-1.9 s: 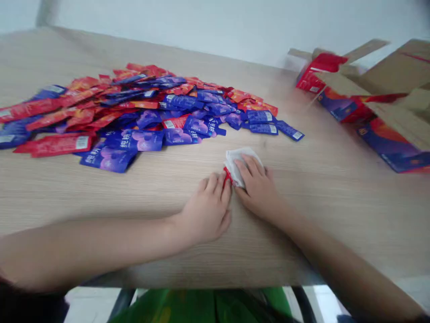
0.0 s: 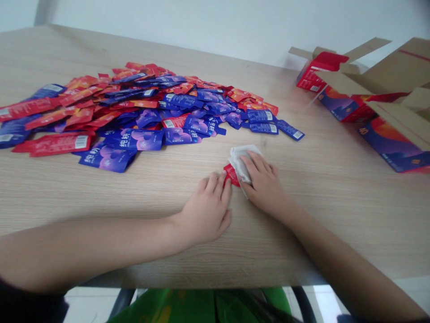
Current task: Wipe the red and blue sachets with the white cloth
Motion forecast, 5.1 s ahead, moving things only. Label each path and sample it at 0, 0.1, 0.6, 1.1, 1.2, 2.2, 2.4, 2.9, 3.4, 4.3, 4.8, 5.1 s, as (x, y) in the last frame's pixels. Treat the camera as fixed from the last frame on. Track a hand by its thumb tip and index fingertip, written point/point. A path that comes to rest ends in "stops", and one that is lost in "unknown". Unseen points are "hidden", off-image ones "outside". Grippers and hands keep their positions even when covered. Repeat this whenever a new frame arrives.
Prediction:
white cloth: (245, 161) (251, 159) (246, 161) (242, 163) (251, 158) (239, 165) (249, 159) (249, 159) (250, 159) (237, 166) (240, 164) (251, 159)
red sachet: (232, 175) (236, 173) (233, 175) (228, 175) (236, 173) (227, 177) (229, 176) (234, 174) (236, 173) (258, 162) (227, 176) (236, 173)
right hand: (242, 178)/(241, 159) (247, 173)/(247, 155) (243, 178)/(243, 157) (239, 182)/(238, 160) (246, 174)/(247, 154) (237, 184)/(235, 163) (245, 175)/(247, 156) (244, 175)/(246, 156) (246, 174)/(246, 155) (234, 186)/(230, 166) (236, 183)/(233, 163) (246, 174)/(247, 155)

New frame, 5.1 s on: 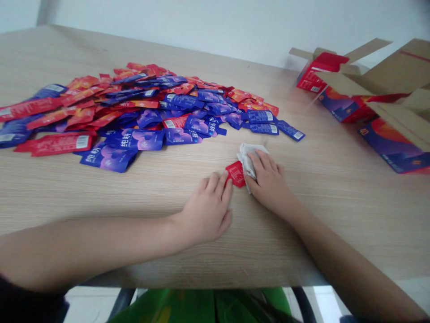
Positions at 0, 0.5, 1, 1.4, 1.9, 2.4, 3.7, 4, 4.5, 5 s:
white cloth: (251, 159) (250, 160) (249, 160) (239, 165) (237, 166) (238, 166) (251, 159) (239, 165) stops
red sachet: (236, 173) (235, 174) (235, 174) (228, 177) (260, 162) (261, 163) (237, 174) (229, 178) stops
right hand: (246, 174)/(247, 155) (244, 177)/(245, 157) (244, 176)/(245, 156) (237, 184)/(233, 163) (235, 185)/(231, 165) (236, 185)/(233, 165) (249, 173)/(249, 155) (237, 184)/(234, 165) stops

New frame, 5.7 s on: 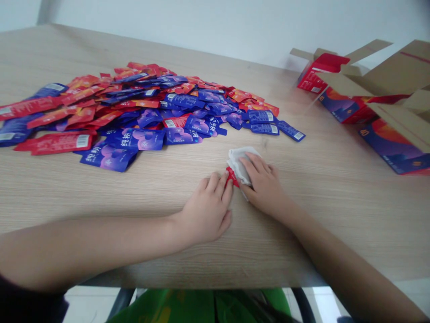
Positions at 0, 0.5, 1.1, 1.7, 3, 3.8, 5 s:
white cloth: (243, 163) (242, 163) (248, 161) (252, 159) (240, 164) (249, 160) (243, 163)
right hand: (242, 180)/(239, 161) (242, 181)/(239, 162) (246, 176)/(244, 158) (250, 173)/(249, 155) (238, 183)/(235, 163) (244, 177)/(244, 159) (236, 181)/(237, 161)

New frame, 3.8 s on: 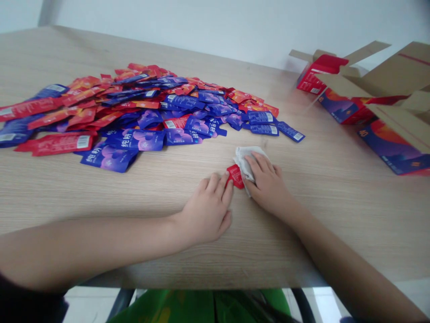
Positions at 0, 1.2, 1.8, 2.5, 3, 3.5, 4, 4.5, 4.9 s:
white cloth: (249, 161) (243, 164) (241, 164) (253, 159) (248, 159) (251, 142) (250, 142) (253, 139) (254, 140)
red sachet: (236, 176) (230, 176) (230, 178) (241, 175) (233, 167) (235, 137) (248, 129) stops
blue sachet: (183, 137) (183, 137) (183, 137) (183, 137) (183, 137) (183, 137) (183, 139) (212, 152) (201, 140)
left hand: (230, 212)/(232, 182) (230, 211)/(232, 182) (231, 211)/(232, 183) (230, 212)/(232, 183) (237, 205)/(242, 179) (227, 158)/(231, 143) (193, 131)/(185, 117) (218, 155)/(204, 134) (208, 137)/(202, 127)
right hand: (244, 178)/(244, 159) (236, 181)/(237, 161) (236, 185)/(235, 163) (257, 177)/(251, 153) (256, 174)/(245, 155) (253, 156)/(250, 139) stops

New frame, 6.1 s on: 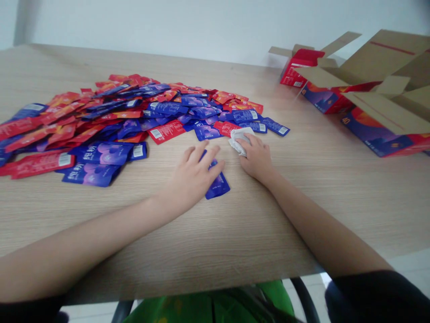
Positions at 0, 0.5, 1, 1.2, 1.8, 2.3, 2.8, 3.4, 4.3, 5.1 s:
white cloth: (241, 139) (254, 136) (257, 136) (227, 160) (222, 162) (252, 137) (241, 152) (252, 152) stops
blue sachet: (215, 178) (210, 177) (208, 180) (206, 183) (200, 183) (216, 182) (229, 178) (239, 179) (233, 203) (229, 178)
left hand: (216, 175)/(224, 165) (234, 192)/(218, 167) (232, 188)/(234, 167) (232, 189)/(222, 172) (225, 182)/(220, 178) (222, 193)/(218, 172) (221, 177)/(224, 176) (219, 171)/(226, 168) (228, 175)/(223, 193) (226, 173)/(214, 193)
right hand: (242, 155)/(236, 140) (259, 144)/(252, 131) (261, 137)/(256, 131) (235, 152)/(230, 150) (231, 161)/(228, 154) (261, 146)/(259, 127) (245, 148)/(240, 159) (232, 162)/(231, 164) (224, 171)/(233, 185) (224, 172)/(224, 173)

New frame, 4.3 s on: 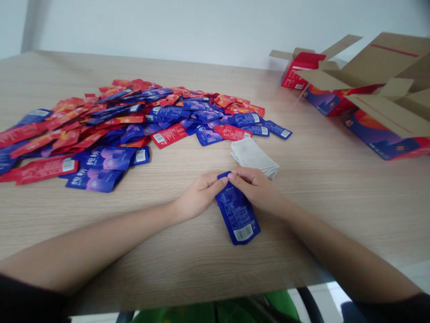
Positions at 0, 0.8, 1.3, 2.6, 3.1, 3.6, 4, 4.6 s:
blue sachet: (237, 210) (232, 183) (227, 179) (227, 163) (226, 177) (227, 192) (239, 217) (236, 204)
left hand: (231, 180)/(226, 198) (229, 178)/(217, 198) (228, 173)/(216, 189) (235, 186)/(228, 202) (217, 155)/(222, 187) (224, 174)/(219, 190) (239, 198)/(229, 209) (227, 175)/(223, 192)
right hand: (227, 176)/(236, 190) (227, 177)/(227, 178) (226, 177)/(223, 187) (223, 183)/(226, 178) (241, 198)/(252, 199) (234, 190)/(245, 196) (227, 186)/(223, 193) (226, 183)/(233, 191)

